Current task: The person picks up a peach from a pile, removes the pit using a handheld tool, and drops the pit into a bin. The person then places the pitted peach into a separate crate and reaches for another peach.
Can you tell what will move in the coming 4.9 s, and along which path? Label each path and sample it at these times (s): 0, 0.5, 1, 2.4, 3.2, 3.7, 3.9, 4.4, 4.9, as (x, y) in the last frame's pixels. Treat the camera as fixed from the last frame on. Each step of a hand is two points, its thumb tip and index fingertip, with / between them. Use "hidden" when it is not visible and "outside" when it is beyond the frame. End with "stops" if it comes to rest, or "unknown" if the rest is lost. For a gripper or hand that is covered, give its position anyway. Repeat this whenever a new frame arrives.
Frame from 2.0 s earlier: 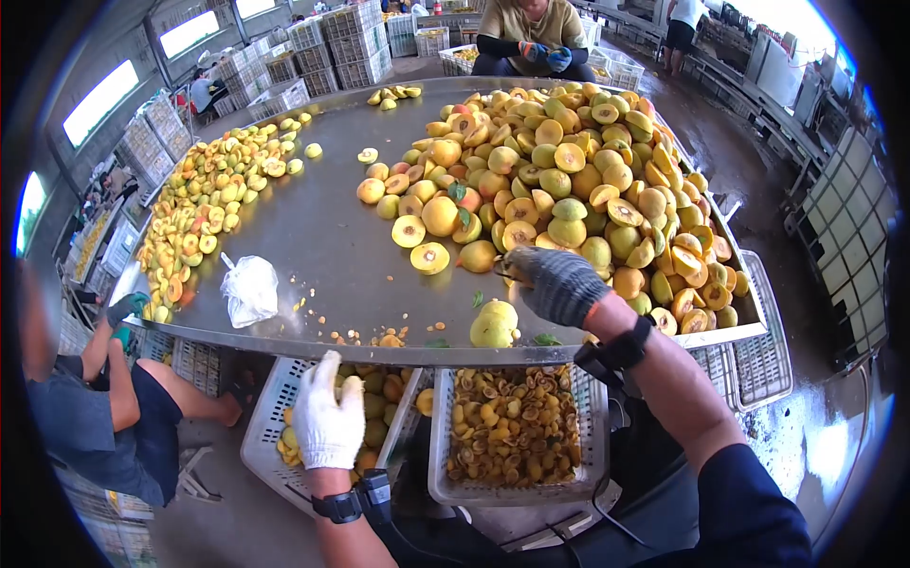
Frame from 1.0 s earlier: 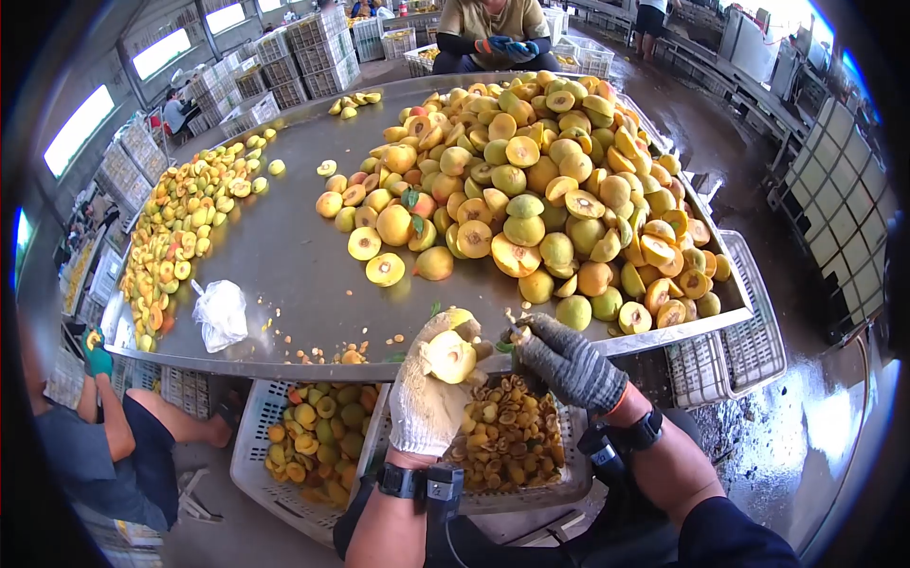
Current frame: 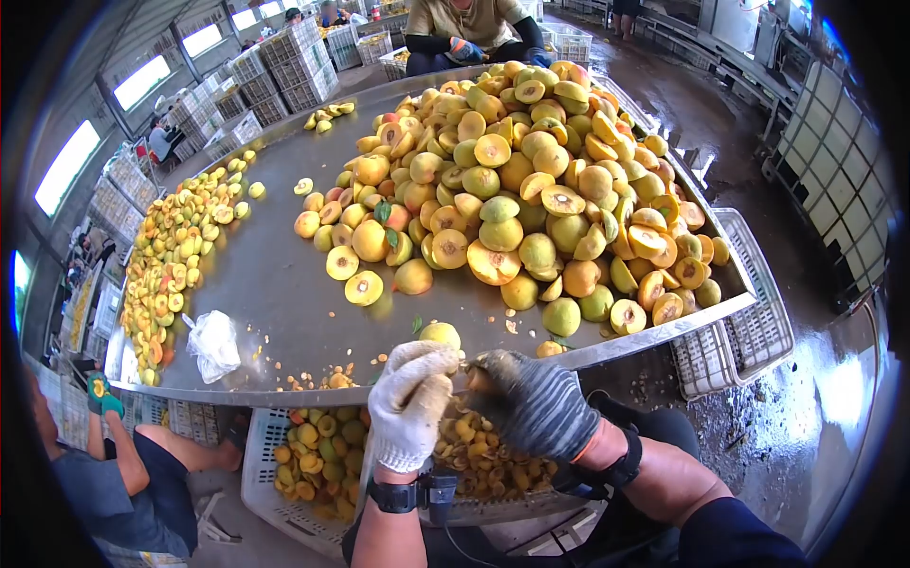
small metal pitting tool: (472, 375) (462, 384) (461, 385) (443, 384) (437, 398) (445, 398) (447, 398) (448, 407) (455, 381)
yellow peach half: (444, 372) (424, 379) (435, 381) (415, 383) (420, 382) (428, 386) (437, 390) (438, 388) (442, 378)
left hand: (421, 372)/(439, 348) (379, 380)/(426, 346) (393, 391)/(435, 355) (360, 387)/(417, 352) (388, 392)/(416, 362) (398, 380)/(435, 372) (406, 370)/(448, 378) (404, 352)/(450, 367) (419, 368)/(446, 342)
right hand: (472, 389)/(476, 369) (466, 403)/(474, 383) (457, 411)/(465, 393) (444, 414)/(455, 379) (441, 438)/(436, 412) (455, 438)/(433, 412) (466, 436)/(435, 404) (454, 421)/(468, 409) (469, 412)/(450, 390)

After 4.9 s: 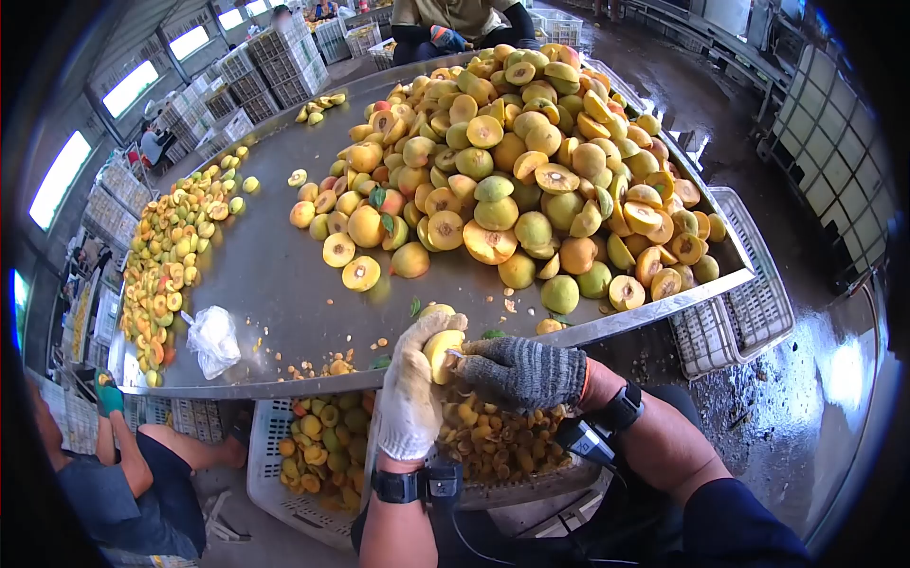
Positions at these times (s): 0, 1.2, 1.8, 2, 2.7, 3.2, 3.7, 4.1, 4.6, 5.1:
small metal pitting tool: (455, 359) (470, 369) (506, 366) (461, 293) (381, 264) (493, 324) (509, 280) (459, 365) (450, 365) (459, 367)
yellow peach half: (442, 355) (454, 357) (383, 400) (304, 445) hidden hidden hidden hidden hidden hidden
orange-yellow peach half: (409, 260) (409, 260) (409, 260) (409, 260) (375, 300) (441, 355) (440, 366) (433, 366) (436, 355) (449, 360)
left hand: (418, 345)/(444, 319) (434, 356)/(448, 325) (346, 395)/(368, 347) (286, 418)/(268, 387) (324, 392)/(314, 363) (416, 356)/(429, 335) (386, 346)/(441, 323) (394, 351)/(430, 325) (427, 352)/(428, 323) (450, 354)/(452, 330)
right hand: (470, 390)/(450, 369) (495, 417)/(468, 368) (501, 390)/(505, 376) (466, 328)/(465, 297) (383, 301)/(394, 287) (475, 343)/(466, 343) (505, 304)/(491, 306) (463, 390)/(470, 363) (447, 389)/(467, 371) (453, 387)/(467, 379)

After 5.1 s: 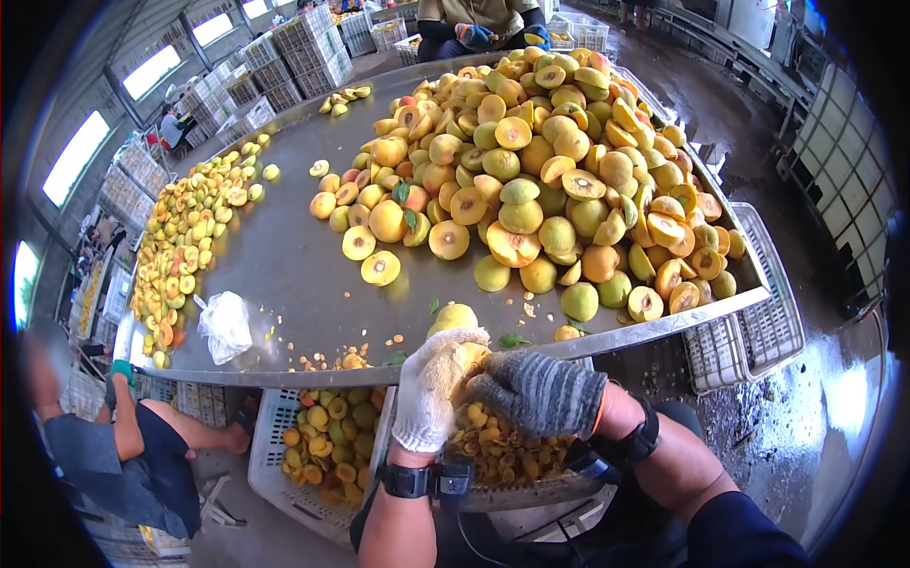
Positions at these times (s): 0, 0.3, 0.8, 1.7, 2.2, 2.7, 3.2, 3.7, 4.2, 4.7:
small metal pitting tool: (478, 369) (492, 357) (490, 373) (505, 348) (511, 366) (541, 397) (450, 305) (431, 279) (468, 304) (522, 340)
orange-yellow peach half: (468, 362) (475, 347) (483, 357) (489, 341) (501, 355) (462, 364) (336, 438) hidden hidden hidden
yellow-green peach half: (444, 337) (444, 337) (444, 337) (444, 337) (444, 337) (445, 337) (446, 337) (445, 337) (444, 336) (479, 366)
small green peach half: (456, 318) (456, 318) (456, 318) (456, 318) (456, 318) (456, 318) (445, 315) (433, 312) (454, 286) (454, 286)
left hand: (471, 356)/(473, 332) (453, 343)/(469, 314) (459, 346)/(481, 329) (489, 348)/(479, 315) (502, 360)/(493, 323) (417, 349)/(457, 321) (310, 406)/(287, 386) (346, 396)/(327, 376) (397, 385)/(384, 332) (430, 342)/(483, 333)
right hand: (471, 389)/(484, 381) (487, 370)/(490, 379) (488, 396)/(494, 383) (501, 363)/(515, 365) (509, 378)/(507, 377) (549, 423)/(538, 397) (459, 346)/(460, 313) (442, 315)/(433, 299) (448, 329)/(429, 319) (497, 362)/(494, 344)

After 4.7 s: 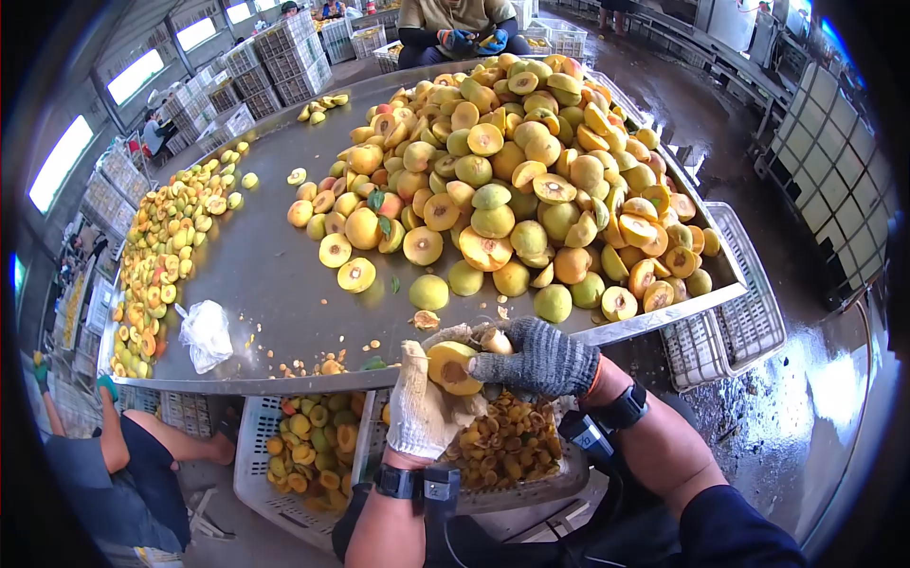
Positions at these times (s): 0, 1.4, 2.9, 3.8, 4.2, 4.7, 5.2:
small metal pitting tool: (493, 341) (437, 356) (446, 381) (450, 366) (456, 375) (471, 364) (462, 427)
yellow-green peach half: (454, 368) (426, 355) (439, 364) (448, 359) (456, 360) (467, 349) (428, 351)
left hand: (403, 345)/(455, 335) (382, 345)/(417, 320) (421, 341)/(446, 341) (433, 347)/(447, 330) (431, 346)/(452, 333) (452, 356)/(451, 321) (389, 344)/(416, 316)
right hand: (469, 363)/(466, 346) (436, 377)/(457, 363) (445, 396)/(459, 394) (454, 369)/(463, 391) (462, 399)/(462, 406) (484, 396)/(471, 379) (490, 444)/(473, 423)

